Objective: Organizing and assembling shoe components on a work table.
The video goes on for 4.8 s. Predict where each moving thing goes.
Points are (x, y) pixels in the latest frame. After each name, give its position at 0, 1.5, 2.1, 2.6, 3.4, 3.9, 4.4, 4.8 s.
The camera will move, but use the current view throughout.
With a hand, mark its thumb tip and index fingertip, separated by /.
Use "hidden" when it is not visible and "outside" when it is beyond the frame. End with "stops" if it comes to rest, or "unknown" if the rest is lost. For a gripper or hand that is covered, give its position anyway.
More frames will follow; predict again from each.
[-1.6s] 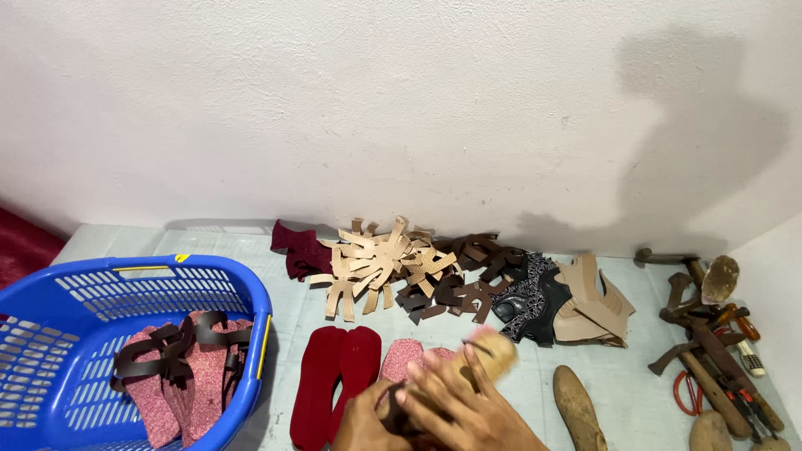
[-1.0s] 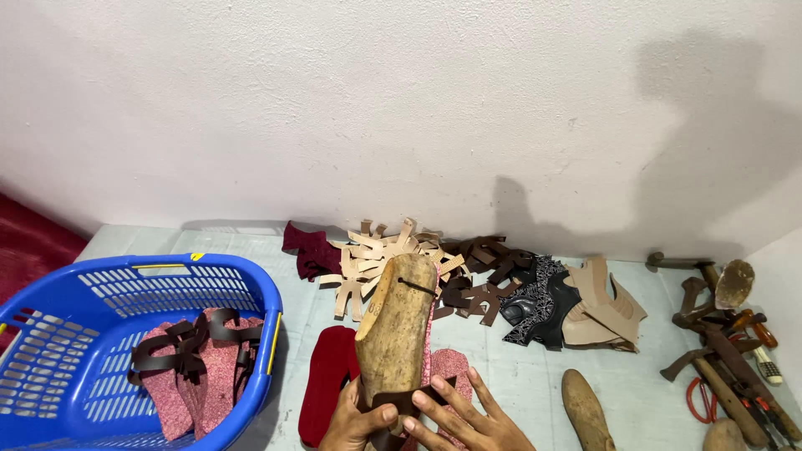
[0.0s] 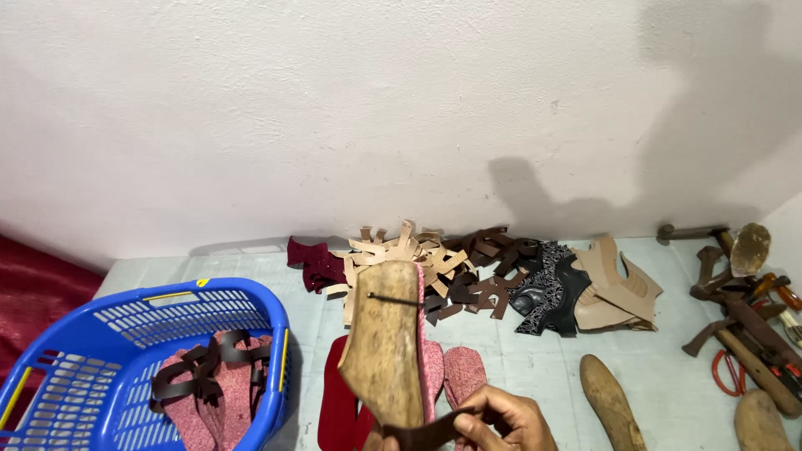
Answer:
wooden shoe last: (386, 366) (455, 357) (440, 389) outside (424, 448) (415, 416) outside outside
pink sandal with brown strap: (426, 386) (424, 392) (402, 413) (431, 443) (424, 423) (387, 428) outside outside
left hand: (405, 420)/(399, 374) (460, 415)/(432, 367) (432, 441)/(412, 386) outside/(405, 437) outside/(384, 418) outside/(396, 406) outside outside
right hand: (461, 418)/(463, 423) (457, 410)/(481, 348) (503, 398)/(492, 363) (518, 433)/(502, 423) (519, 408)/(513, 386) (484, 421)/(483, 387) outside/(473, 432) outside

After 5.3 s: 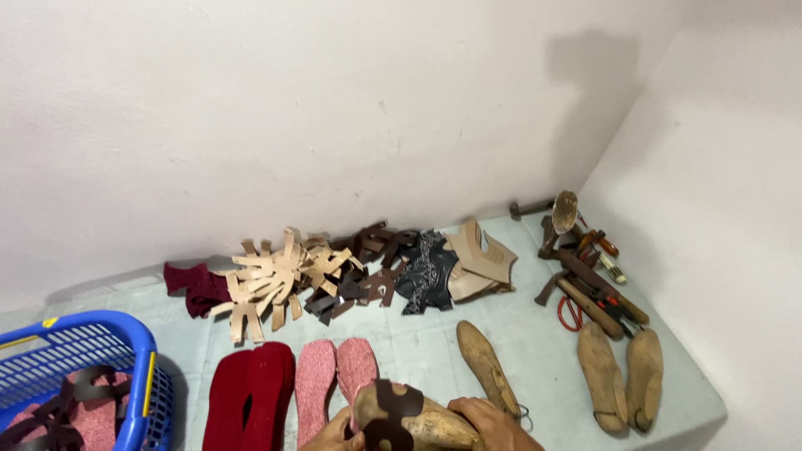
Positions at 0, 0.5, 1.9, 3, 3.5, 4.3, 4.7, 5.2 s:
wooden shoe last: (429, 423) (428, 388) (461, 372) stops
pink sandal with brown strap: (391, 416) (388, 378) (353, 418) (358, 433) outside outside outside (97, 442)
left hand: (363, 430)/(375, 406) (360, 365)/(379, 347) (348, 380)/(374, 369) (320, 396)/(352, 378) outside/(304, 447) outside outside outside
right hand: (450, 433)/(452, 407) (450, 392)/(451, 382) (453, 395)/(478, 389) (397, 446)/(383, 421) outside outside outside outside

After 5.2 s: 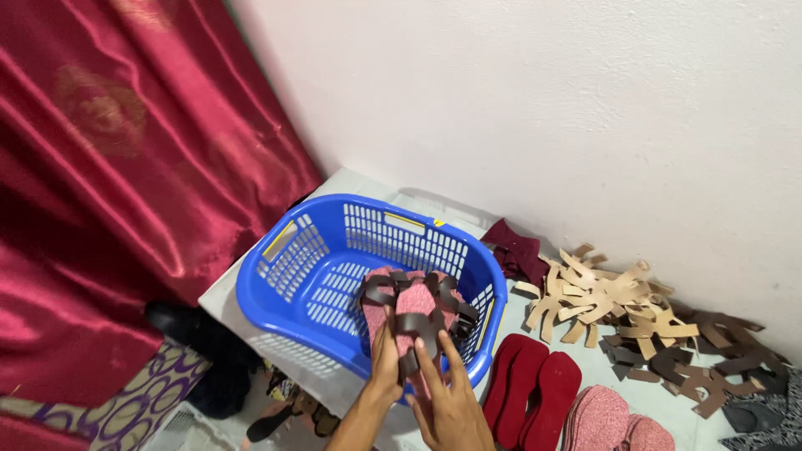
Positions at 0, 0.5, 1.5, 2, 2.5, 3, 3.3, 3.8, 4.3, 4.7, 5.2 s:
pink sandal with brown strap: (419, 336) (422, 310) (378, 307) stops
pink patterned insole: (649, 437) (649, 437) (649, 437) (649, 437) (649, 437) outside outside outside outside outside outside
left hand: (383, 317)/(410, 319) (362, 265)/(385, 276) (347, 318)/(371, 328) (452, 395)/(468, 418) outside outside outside outside outside outside outside
right hand: (410, 398)/(421, 342) (390, 333)/(397, 297) (380, 346)/(411, 315) outside outside outside outside outside outside outside outside

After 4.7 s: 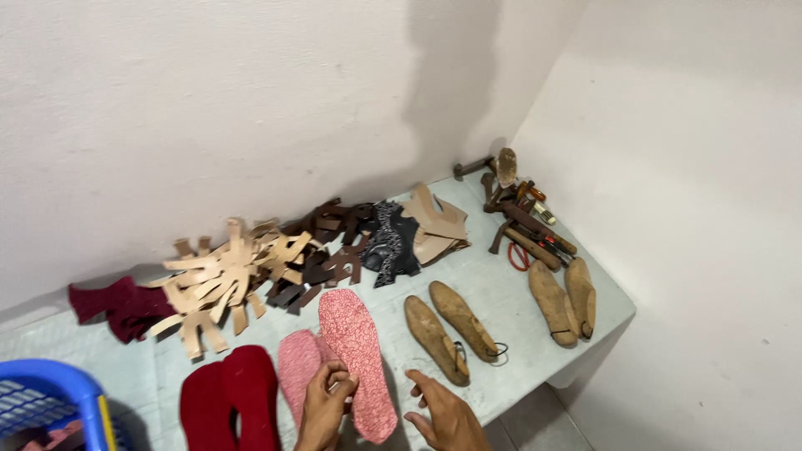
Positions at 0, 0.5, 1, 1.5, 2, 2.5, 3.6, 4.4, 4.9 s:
wooden shoe last: (464, 321) (462, 312) (452, 320) (439, 307) (366, 332) (323, 344) (290, 345) (189, 335) (209, 337)
pink patterned insole: (360, 363) (422, 336) (421, 337) (397, 334) (334, 344) (278, 356) (230, 337) (155, 279) hidden
left hand: (358, 377)/(351, 370) (420, 351)/(413, 338) (419, 354)/(411, 340) (398, 354)/(387, 340) (348, 370)/(330, 352) (298, 381)/(288, 356) (275, 373)/(239, 324) (155, 353)/(87, 334) (126, 358)/(121, 341)
right hand: (409, 420)/(410, 371) (478, 336)/(485, 311) (462, 334)/(478, 294) (452, 324)/(460, 281) (374, 374)/(389, 318) (330, 382)/(343, 330) (287, 389)/(318, 325) (297, 373)/(307, 366) (303, 350)/(302, 355)

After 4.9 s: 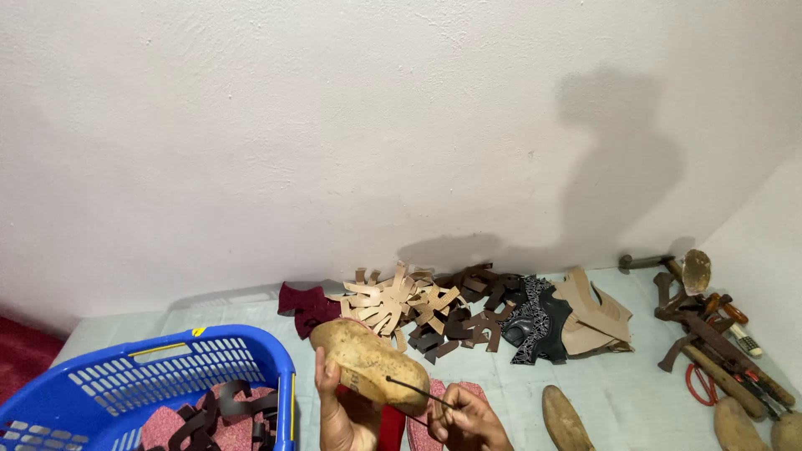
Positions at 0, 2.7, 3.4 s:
wooden shoe last: (370, 365) (426, 429) (423, 429)
dark brown H-shaped strap: hidden (497, 357) (484, 370)
left hand: (331, 366)/(320, 348) (409, 440)/(401, 427) (419, 450)/(401, 402)
right hand: (456, 412)/(451, 415) (510, 355)/(508, 350) (510, 393)/(516, 354)

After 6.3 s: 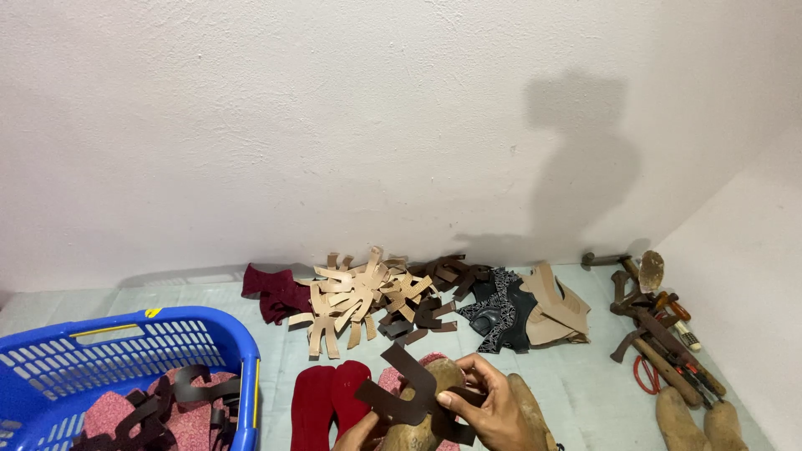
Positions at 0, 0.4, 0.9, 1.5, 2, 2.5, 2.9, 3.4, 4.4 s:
wooden shoe last: (424, 416) (435, 416) (440, 416) (435, 429) (429, 427) (427, 423) (425, 426) (429, 419) (422, 418)
pink patterned insole: (427, 361) (437, 369) (444, 387) (428, 406) (424, 403) (425, 397) (422, 404) (428, 387) (421, 378)
dark brown H-shaped strap: (424, 401) (432, 408) (425, 425) (406, 437) (400, 436) (402, 439) (400, 441) (407, 433) (433, 407)
left hand: (388, 428)/(388, 399) (389, 379)/(375, 351) (407, 382)/(407, 386) (408, 396)/(407, 391) (402, 404)/(407, 394) (407, 406)/(408, 385) (410, 400)/(402, 385) (405, 378)/(410, 395) (424, 402)/(420, 383)
right hand: (441, 394)/(446, 376) (451, 406)/(456, 383) (452, 429)/(457, 398) (444, 445)/(445, 408) (438, 442)/(439, 408) (434, 439)/(439, 406) (432, 444)/(435, 405) (432, 430)/(434, 392) (427, 410)/(434, 372)

